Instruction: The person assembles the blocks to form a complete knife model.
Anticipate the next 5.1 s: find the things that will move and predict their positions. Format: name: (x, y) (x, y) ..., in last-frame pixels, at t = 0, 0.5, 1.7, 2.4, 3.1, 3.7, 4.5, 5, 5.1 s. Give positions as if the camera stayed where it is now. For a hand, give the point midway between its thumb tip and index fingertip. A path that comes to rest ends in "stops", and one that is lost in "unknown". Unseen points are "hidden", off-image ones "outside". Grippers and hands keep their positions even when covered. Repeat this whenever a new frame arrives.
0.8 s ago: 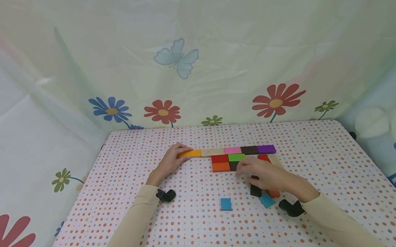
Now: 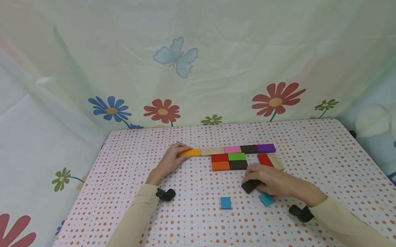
black rectangular block: (251, 185) (233, 175) (221, 174) (225, 173) stops
orange rectangular block: (271, 185) (271, 185) (271, 185) (271, 185) (271, 185) (272, 183) (272, 184) (253, 175) (249, 173)
blue square block: (226, 202) (226, 202) (226, 202) (226, 202) (237, 206) (248, 202) stops
left hand: (200, 153) (201, 153) (200, 153) (224, 158) (237, 168) stops
right hand: (257, 188) (239, 177) (229, 176) (238, 186) (238, 214) (269, 183) (277, 184) (258, 176) (253, 174)

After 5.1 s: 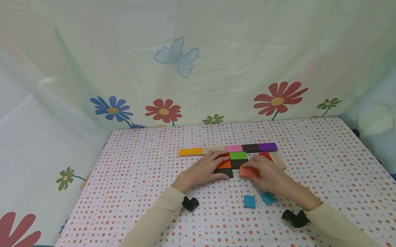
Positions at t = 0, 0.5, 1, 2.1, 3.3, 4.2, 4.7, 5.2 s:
orange rectangular block: (250, 172) (242, 173) stops
red rectangular block: (266, 157) (266, 157) (266, 157) (266, 161) (259, 158) (255, 156) stops
left hand: (238, 167) (238, 167) (238, 167) (249, 166) stops
right hand: (255, 173) (248, 173) (248, 173) (274, 162) (265, 159) (263, 156) (263, 156) (270, 150)

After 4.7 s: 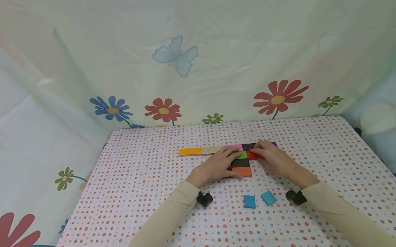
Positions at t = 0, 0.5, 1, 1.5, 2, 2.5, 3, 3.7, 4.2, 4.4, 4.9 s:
plain wooden block: hidden hidden (277, 160) (278, 160) (266, 162) (257, 163) stops
blue square block: (269, 198) (269, 198) (269, 198) (269, 198) (269, 198) (269, 198) (269, 198) (269, 198) (273, 194) (274, 192) (278, 177)
right hand: (263, 156) (271, 150) (282, 161) (286, 161) (273, 162) (265, 164) (264, 164) (262, 187) (274, 200) (274, 196) (282, 179)

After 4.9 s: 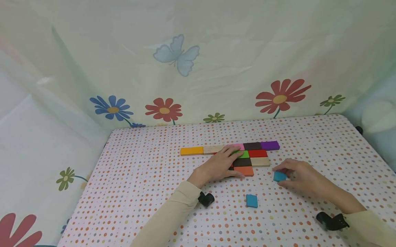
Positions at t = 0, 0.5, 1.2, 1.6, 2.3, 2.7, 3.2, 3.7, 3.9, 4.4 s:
blue square block: (252, 200) (252, 200) (252, 200) (252, 200) (252, 200) (252, 200) (253, 203) (256, 204) (260, 191) (259, 170)
blue square block: (280, 176) (273, 152) stops
right hand: (284, 179) (279, 154) (277, 154) (278, 155) (280, 156) (262, 178) (259, 207) (261, 208) (264, 194) (263, 171)

